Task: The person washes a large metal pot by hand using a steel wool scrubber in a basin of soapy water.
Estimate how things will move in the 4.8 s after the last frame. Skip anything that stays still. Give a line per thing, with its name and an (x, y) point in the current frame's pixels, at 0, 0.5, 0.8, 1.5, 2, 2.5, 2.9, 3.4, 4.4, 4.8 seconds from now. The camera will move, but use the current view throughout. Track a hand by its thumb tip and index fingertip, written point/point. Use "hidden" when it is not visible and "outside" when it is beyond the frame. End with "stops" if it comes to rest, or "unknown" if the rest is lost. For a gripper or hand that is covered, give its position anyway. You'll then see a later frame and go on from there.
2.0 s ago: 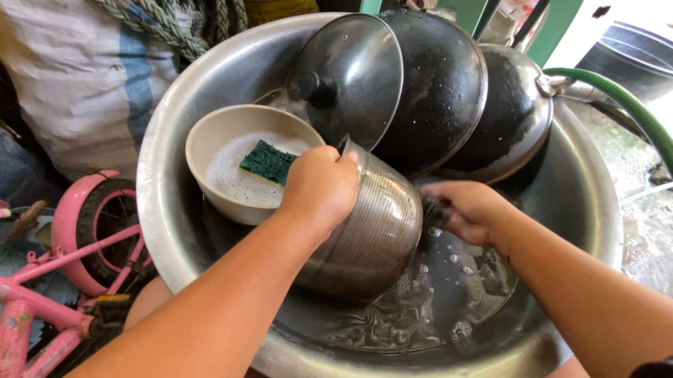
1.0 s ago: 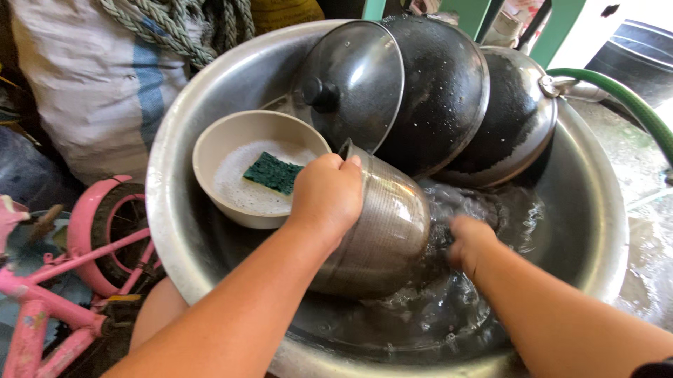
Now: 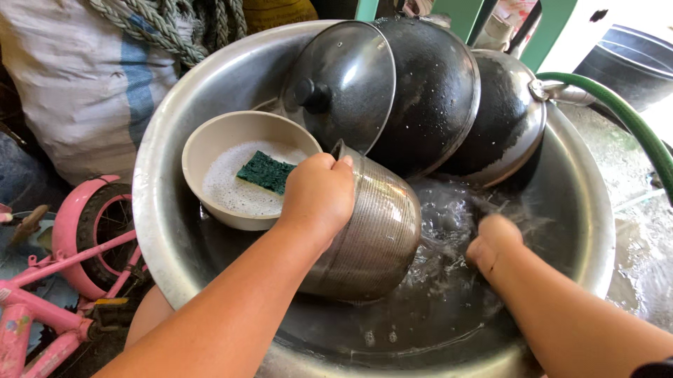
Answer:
steel wool scrubber: hidden hidden hidden hidden hidden hidden (432, 202) (410, 181) (381, 200) (406, 201)
left hand: (349, 158)/(344, 188) (349, 161)/(341, 189) (349, 160)/(343, 186) (349, 160)/(343, 188) (349, 161)/(343, 190) (351, 159)/(344, 189) (351, 158)/(345, 188) (354, 159)/(347, 190) (354, 157)/(347, 182) (345, 138)/(351, 175)
right hand: (481, 186)/(461, 182) (533, 89)/(504, 85) (496, 210)/(476, 211) (505, 161)/(489, 172) (450, 167)/(442, 125) (427, 274)/(417, 258) (427, 191)/(418, 197) (419, 172)/(410, 179) (400, 195)/(395, 168) (367, 160)/(361, 144)

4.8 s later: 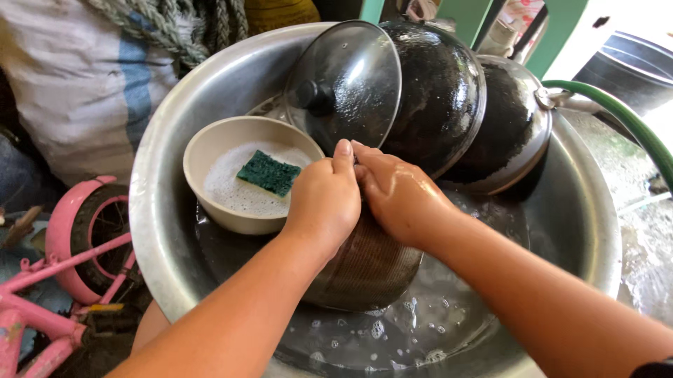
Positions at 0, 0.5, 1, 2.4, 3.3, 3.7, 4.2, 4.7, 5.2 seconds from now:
ribbed metal pot: (363, 244) (366, 241) (369, 235) (363, 228) (361, 232) (359, 235) stops
steel wool scrubber: (407, 203) (431, 204) (450, 204) (418, 200) (394, 179) (373, 170) (368, 162) (366, 161) (371, 177)
left hand: (343, 142)/(350, 180) (352, 146)/(352, 190) (356, 163)/(346, 196) (343, 176)/(329, 210) (343, 173)/(330, 206) (342, 174)/(332, 205) (339, 173)/(330, 206) (334, 167)/(331, 202) (335, 165)/(332, 203)
right hand: (366, 164)/(360, 147) (356, 152)/(352, 151) (459, 211)/(456, 213) (420, 188)/(398, 191) (388, 177)/(385, 172) (366, 179)/(368, 161) (365, 162)/(362, 159) (354, 173)/(357, 155) (364, 187)/(366, 160)

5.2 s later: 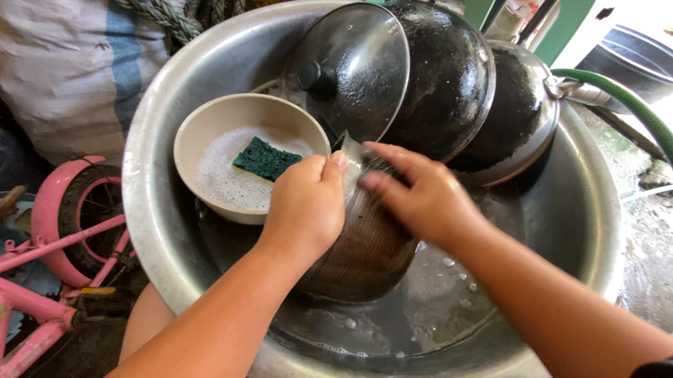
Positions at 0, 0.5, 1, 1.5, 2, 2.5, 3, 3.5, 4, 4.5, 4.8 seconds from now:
ribbed metal pot: (357, 228) (356, 227) (361, 229) (359, 229) (358, 223) (366, 219) (362, 212) (362, 213) (361, 214) (357, 223) (359, 227)
steel wool scrubber: (376, 168) (379, 176) (370, 149) (350, 146) (396, 198) (414, 180) (418, 190) stops
left hand: (340, 152)/(334, 193) (341, 152)/(336, 189) (340, 154)/(335, 192) (342, 152)/(338, 189) (344, 155)/(333, 193) (341, 157)/(331, 194) (338, 155)/(322, 196) (338, 158)/(320, 199) (339, 157)/(326, 198) (337, 161)/(329, 198) (337, 162)/(333, 197)
right hand: (370, 178)/(371, 149) (374, 189)/(376, 152) (371, 152)/(366, 143) (355, 159)/(359, 129) (407, 197)/(402, 165) (419, 181)/(403, 170) (426, 197)/(410, 173) (426, 197)/(409, 168) (429, 203)/(410, 169) (421, 203)/(406, 173) (426, 195)/(413, 178)

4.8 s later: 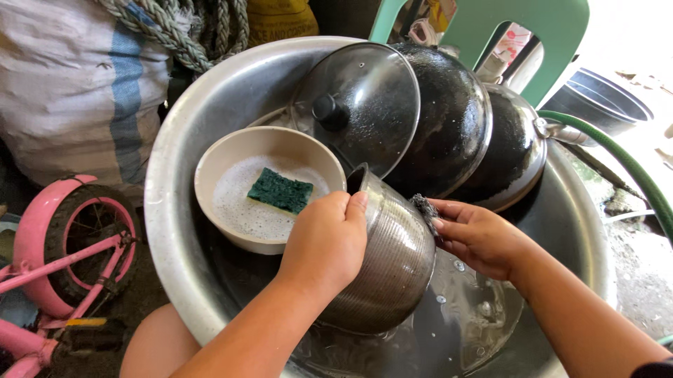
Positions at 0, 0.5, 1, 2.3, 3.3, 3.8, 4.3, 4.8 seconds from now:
steel wool scrubber: (426, 213) (432, 218) (427, 206) (431, 226) (414, 212) (415, 202) (415, 199) (426, 212)
right hand: (433, 222)/(417, 204) (440, 230)/(423, 206) (434, 216)/(417, 196) (436, 247)/(421, 210) (422, 229)/(408, 192) (420, 199)/(408, 196) (423, 195)/(411, 190) (433, 211)/(421, 200)

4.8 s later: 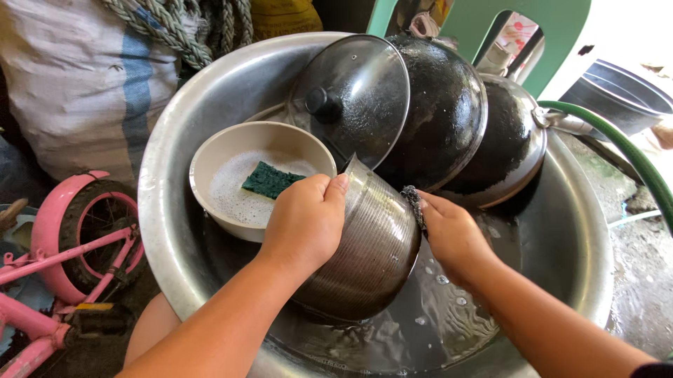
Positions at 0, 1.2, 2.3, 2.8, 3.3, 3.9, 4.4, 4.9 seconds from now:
ribbed metal pot: (360, 243) (353, 246) (367, 242) (370, 229) (368, 227) (367, 231) (367, 234) (369, 238)
steel wool scrubber: (414, 206) hidden (436, 234) (436, 245) (437, 244) (439, 242) (438, 241) (430, 220)
left hand: (342, 176)/(332, 213) (339, 170)/(331, 207) (354, 181)/(332, 216) (355, 182)/(336, 213) (355, 180)/(334, 212) (353, 181)/(334, 215) (352, 181)/(332, 219) (357, 175)/(339, 209)
right hand: (419, 204)/(411, 194) (362, 187)/(357, 161) (433, 245)/(445, 236) (425, 250)/(439, 244) (429, 249)/(440, 244) (428, 248)/(441, 242) (428, 248)/(440, 236) (437, 209)/(418, 205)

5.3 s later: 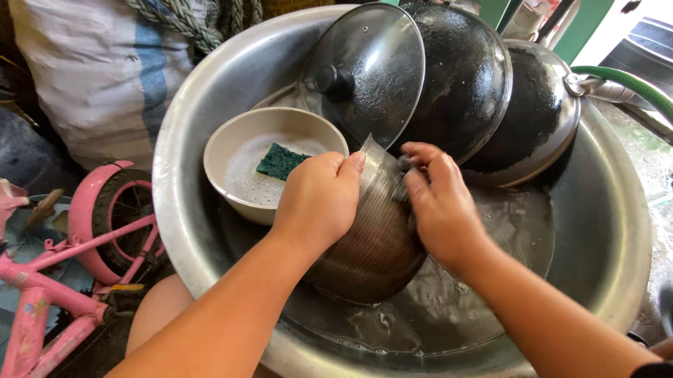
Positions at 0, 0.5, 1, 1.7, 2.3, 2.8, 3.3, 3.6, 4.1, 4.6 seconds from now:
steel wool scrubber: (405, 178) (403, 186) (409, 188) (416, 190) (431, 195) (419, 181) (420, 209) (408, 183) (425, 203) (410, 187)
right hand: (414, 178)/(406, 158) (398, 162)/(392, 152) (378, 160)/(377, 140) (423, 179)/(409, 174) (436, 183)/(420, 187) (427, 183)/(414, 172) (424, 181)/(415, 188) (410, 168)/(404, 176) stops

